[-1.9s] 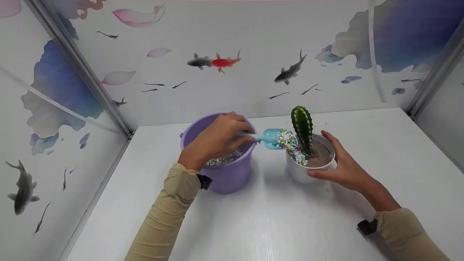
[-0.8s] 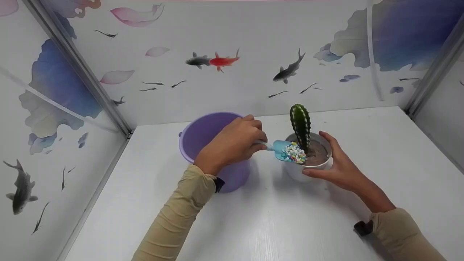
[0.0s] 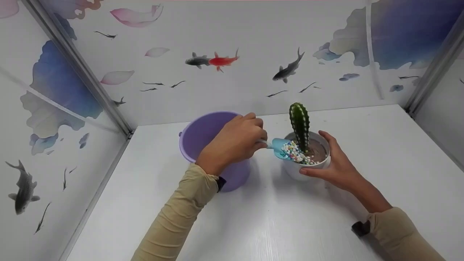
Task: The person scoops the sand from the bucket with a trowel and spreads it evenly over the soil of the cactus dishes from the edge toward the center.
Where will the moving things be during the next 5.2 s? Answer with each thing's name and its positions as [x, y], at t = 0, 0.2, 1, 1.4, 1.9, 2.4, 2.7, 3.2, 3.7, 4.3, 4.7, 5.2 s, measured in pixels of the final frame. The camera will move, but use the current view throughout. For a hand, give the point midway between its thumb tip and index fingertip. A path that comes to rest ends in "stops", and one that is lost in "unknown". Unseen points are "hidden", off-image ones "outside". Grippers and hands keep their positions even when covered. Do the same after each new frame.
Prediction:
light blue plastic trowel: [279, 148] [277, 147] [274, 147] [274, 146] [278, 148] [283, 150] [285, 151] [290, 152] [297, 151] [298, 148] [294, 145] [289, 148]
left hand: [269, 147] [268, 146] [264, 145] [264, 146] [269, 148] [274, 149] [275, 151] [277, 149] [281, 148] [282, 148] [279, 146] [273, 145]

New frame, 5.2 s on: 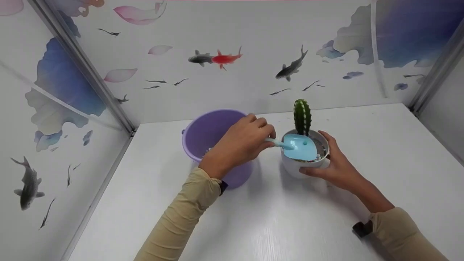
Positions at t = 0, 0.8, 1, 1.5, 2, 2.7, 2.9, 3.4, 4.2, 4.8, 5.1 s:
light blue plastic trowel: [292, 146] [282, 137] [278, 135] [251, 127] [229, 127] [225, 129] [224, 132] [222, 142] [215, 143] [216, 145] [217, 147]
left hand: [276, 143] [266, 134] [262, 135] [234, 132] [215, 133] [212, 135] [212, 136] [213, 142] [207, 140] [210, 136] [212, 137]
right hand: [311, 151] [313, 151] [314, 149] [324, 132] [302, 140] [254, 135] [249, 131] [253, 128] stops

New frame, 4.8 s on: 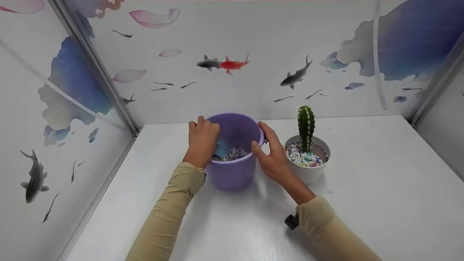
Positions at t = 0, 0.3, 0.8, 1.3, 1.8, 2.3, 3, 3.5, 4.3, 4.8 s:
light blue plastic trowel: [221, 147] [222, 149] [223, 151] [223, 150] [226, 152] [230, 151] [232, 147] [233, 141] [232, 138] [230, 136]
left hand: [216, 139] [217, 139] [219, 143] [219, 147] [219, 150] [224, 150] [225, 148] [223, 146] [219, 142] [218, 141]

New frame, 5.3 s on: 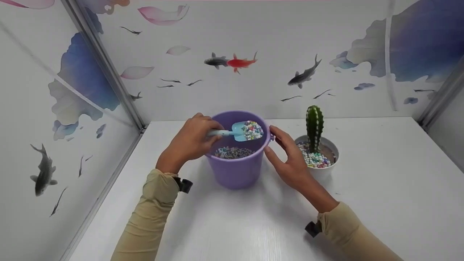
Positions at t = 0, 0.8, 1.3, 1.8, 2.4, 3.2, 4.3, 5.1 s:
light blue plastic trowel: [239, 132] [249, 129] [261, 133] [273, 134] [280, 138] [290, 144] [294, 149] [286, 143]
left hand: [227, 136] [236, 134] [247, 137] [258, 139] [266, 141] [277, 145] [282, 148] [274, 141]
right hand: [270, 138] [307, 142] [334, 137] [323, 152] [324, 155] [322, 156] stops

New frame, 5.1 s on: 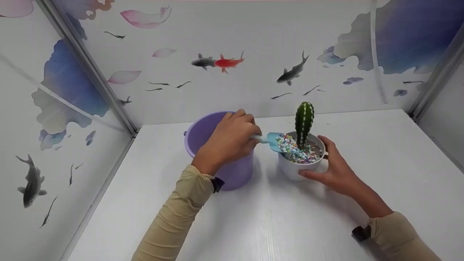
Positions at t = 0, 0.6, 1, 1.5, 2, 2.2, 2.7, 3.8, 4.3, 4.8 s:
light blue plastic trowel: [275, 141] [271, 138] [272, 139] [272, 139] [273, 139] [275, 139] [277, 143] [285, 150] [289, 152] [295, 152]
left hand: [262, 141] [259, 139] [261, 139] [261, 137] [261, 138] [262, 139] [264, 143] [273, 151] [278, 152] [286, 151]

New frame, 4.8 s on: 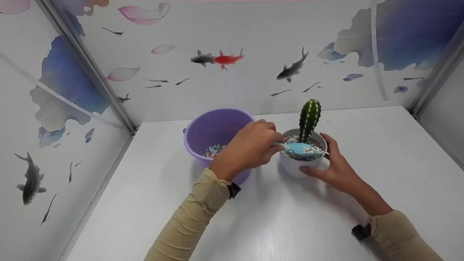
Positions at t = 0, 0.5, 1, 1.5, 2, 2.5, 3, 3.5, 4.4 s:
light blue plastic trowel: [294, 149] [298, 149] [304, 148] [309, 145] [297, 145] [279, 143] [252, 133] [232, 128] [227, 131]
left hand: [286, 148] [290, 149] [291, 149] [292, 147] [283, 146] [260, 145] [235, 141] [218, 137] [215, 138]
right hand: [313, 152] [313, 152] [312, 151] [313, 153] [313, 152] [313, 152] [318, 143] [303, 142] [253, 126]

